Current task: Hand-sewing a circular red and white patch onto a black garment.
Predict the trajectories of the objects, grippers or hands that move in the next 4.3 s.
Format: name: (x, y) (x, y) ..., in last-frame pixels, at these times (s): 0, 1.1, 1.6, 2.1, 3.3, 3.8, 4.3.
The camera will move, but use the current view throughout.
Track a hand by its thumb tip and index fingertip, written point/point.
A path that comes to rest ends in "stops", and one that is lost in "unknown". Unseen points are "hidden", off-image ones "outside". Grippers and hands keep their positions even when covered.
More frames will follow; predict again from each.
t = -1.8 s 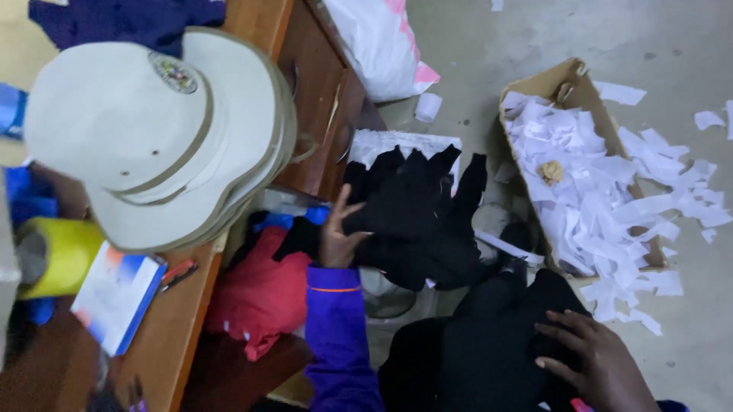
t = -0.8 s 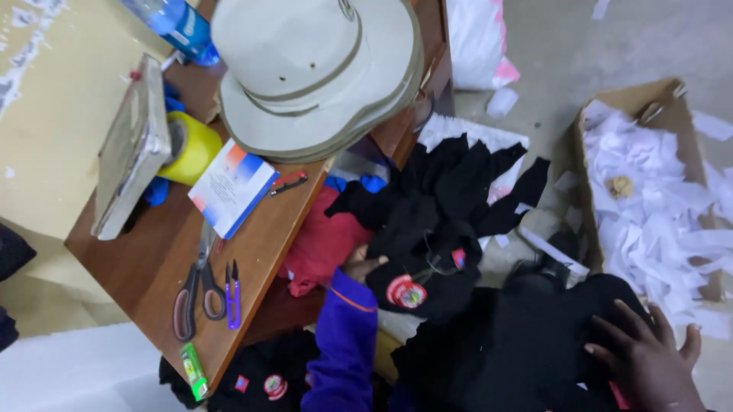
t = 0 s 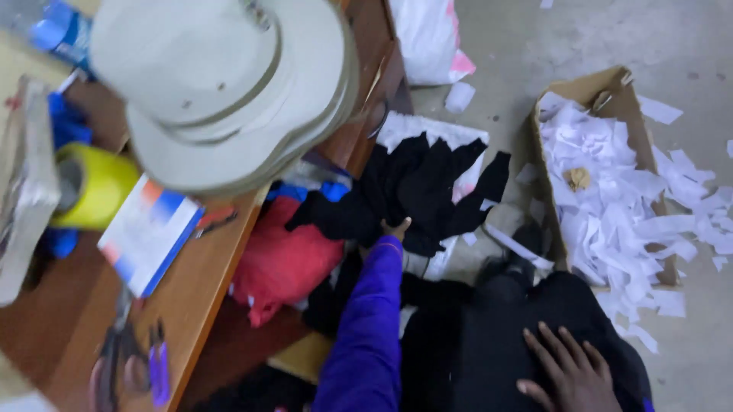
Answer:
black garment with round red and white patch: (521, 349) (637, 404) outside (511, 369) (529, 411) (516, 391) (523, 402)
crumpled black garment: (412, 195) (451, 249) (357, 310) stops
purple thread snips: (158, 364) (158, 364) (377, 268) (376, 371) outside outside outside
left hand: (411, 214)/(381, 214) (434, 276)/(416, 255) (407, 247)/(381, 231) (341, 362)/(356, 338) outside outside outside
right hand: (519, 386)/(530, 334) outside outside outside outside outside outside

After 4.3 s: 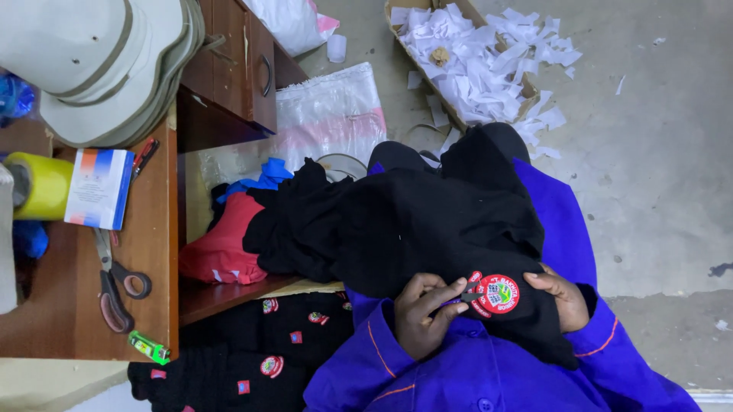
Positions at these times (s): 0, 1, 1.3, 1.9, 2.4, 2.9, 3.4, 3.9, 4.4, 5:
left hand: (466, 307)/(462, 284) (457, 295)/(453, 278) (458, 295)/(460, 285) (459, 305)/(461, 285) (458, 305)/(464, 287) (452, 299)/(460, 293) (455, 293)/(454, 276) (455, 296)/(458, 283) (454, 296)/(459, 283) (471, 312)/(466, 281)
right hand: (528, 281)/(506, 266) (522, 279)/(498, 266) (526, 285)/(508, 272) (528, 271)/(490, 266) (530, 273)/(489, 268) (524, 272)/(495, 268) (521, 279)/(508, 267) (520, 278)/(500, 267) (521, 282)/(508, 272) (520, 285)/(500, 272)

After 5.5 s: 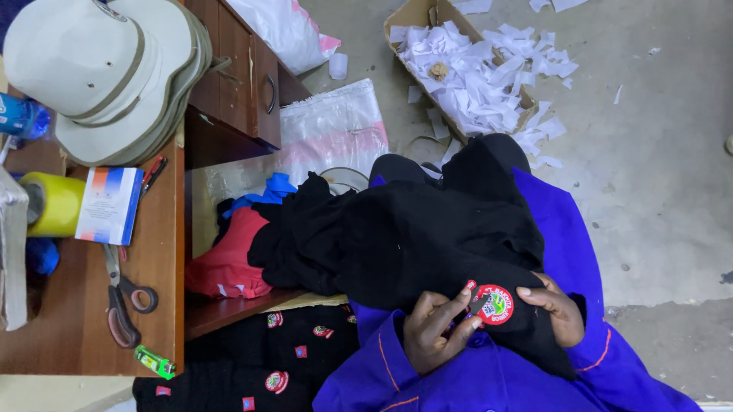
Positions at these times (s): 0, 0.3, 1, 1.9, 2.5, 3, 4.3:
purple thread snips: (470, 309) (470, 309) (463, 301) (465, 297) (469, 304) (466, 301) (470, 293)
left hand: (483, 322)/(468, 292) (481, 321)/(464, 292) (466, 308)/(457, 289) (466, 309)/(457, 284) (463, 312)/(469, 293) (461, 309)/(463, 287) (464, 298)/(467, 285)
right hand: (527, 294)/(509, 282) (527, 295)/(512, 279) (525, 302)/(517, 287) (527, 291)/(506, 278) (528, 291)/(493, 278) (527, 290)/(498, 278) (517, 295)/(495, 284)

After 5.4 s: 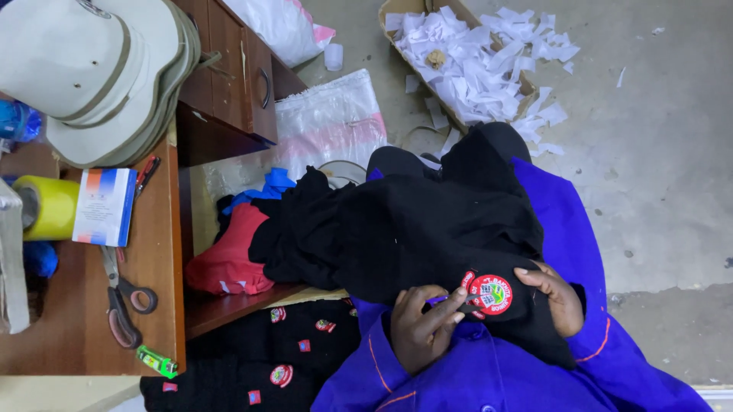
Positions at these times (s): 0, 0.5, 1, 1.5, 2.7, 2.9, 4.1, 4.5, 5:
right hand: (520, 279)/(486, 268) (516, 271)/(484, 278) (513, 273)/(488, 274) (515, 274)/(484, 279) (514, 273)/(489, 274) (514, 276)/(484, 275) (516, 280)/(504, 273) (514, 277)/(498, 274) (514, 279)/(495, 274)

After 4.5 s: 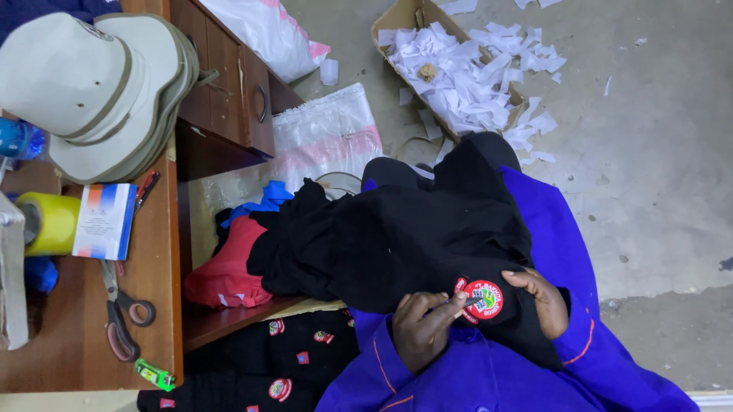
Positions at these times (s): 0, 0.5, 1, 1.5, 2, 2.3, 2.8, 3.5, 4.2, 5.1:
purple thread snips: (465, 302) (469, 308) (469, 312) (470, 304) (465, 306) (464, 306) (468, 306) (460, 297) (455, 288) (456, 290)
left hand: (458, 310)/(460, 295) (468, 325)/(464, 302) (472, 325)/(464, 299) (471, 319)/(468, 299) (469, 317)/(462, 296) (468, 315)/(459, 295) (473, 315)/(464, 295) (459, 306)/(462, 288) (455, 294)/(467, 283) (453, 293)/(465, 282)

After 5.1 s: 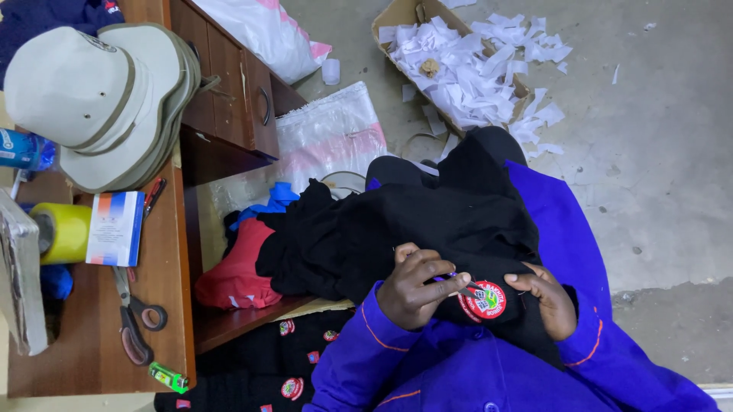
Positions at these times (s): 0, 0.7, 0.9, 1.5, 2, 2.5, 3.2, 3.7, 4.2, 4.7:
purple thread snips: (460, 287) (461, 281) (460, 280) (462, 287) (465, 287) (462, 303) (451, 303) (457, 303) stops
left hand: (457, 290)/(468, 279) (455, 285)/(467, 278) (456, 286)/(467, 278) (462, 295)/(466, 283) (462, 295)/(469, 281) (463, 311)/(466, 292) stops
right hand: (516, 281)/(503, 274) (503, 280)/(491, 273) (501, 280)/(490, 274) (499, 280)/(488, 278) (502, 278)/(495, 281) (506, 272)/(490, 270) (513, 267)/(501, 265) (514, 269)/(501, 267) stops

